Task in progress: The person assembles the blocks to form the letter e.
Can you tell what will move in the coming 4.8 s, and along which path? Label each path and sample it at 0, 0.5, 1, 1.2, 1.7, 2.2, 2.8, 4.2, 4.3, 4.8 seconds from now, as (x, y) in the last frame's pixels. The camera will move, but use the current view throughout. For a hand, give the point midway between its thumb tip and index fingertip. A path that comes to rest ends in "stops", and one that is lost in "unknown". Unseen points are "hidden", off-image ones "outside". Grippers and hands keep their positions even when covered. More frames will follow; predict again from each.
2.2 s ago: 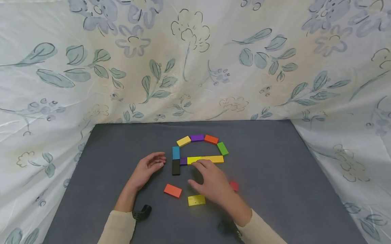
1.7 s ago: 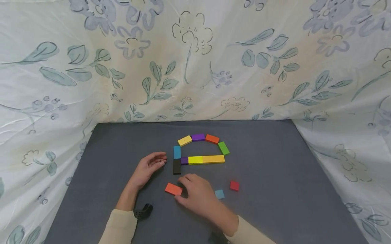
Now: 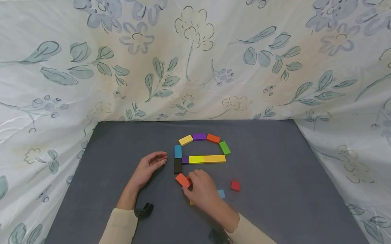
yellow patterned rectangular block: (192, 203) (192, 203) (192, 203) (192, 203) (192, 203) (192, 203) (196, 196) (198, 185) (198, 185) (200, 188)
left hand: (167, 157) (166, 156) (166, 156) (167, 157) (173, 172) (183, 190) (184, 193) (184, 194) stops
right hand: (186, 187) (185, 186) (185, 186) (184, 186) (199, 174) (200, 198) (200, 199) (201, 189) stops

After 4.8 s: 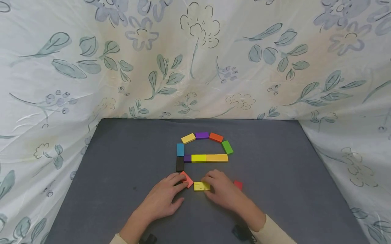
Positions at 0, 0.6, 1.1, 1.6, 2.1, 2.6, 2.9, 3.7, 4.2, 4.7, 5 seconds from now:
light blue square block: (222, 193) (222, 193) (222, 193) (222, 193) (221, 191) (218, 185) stops
left hand: (187, 193) (189, 192) (196, 193) (198, 200) (199, 200) (200, 200) stops
right hand: (204, 189) (208, 181) (225, 185) (224, 196) (223, 194) (220, 188) (217, 188) (217, 188) (217, 188) (221, 185) (231, 179)

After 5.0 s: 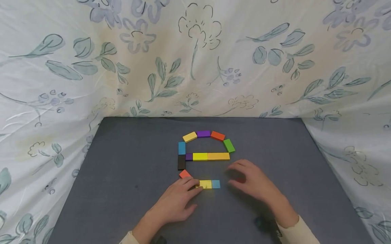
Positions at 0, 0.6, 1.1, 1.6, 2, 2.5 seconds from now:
red square block: (238, 184) (238, 184) (240, 184) (235, 181) (230, 182) (225, 184)
right hand: (230, 177) (239, 182) (239, 187) (233, 185) (228, 185) (223, 188)

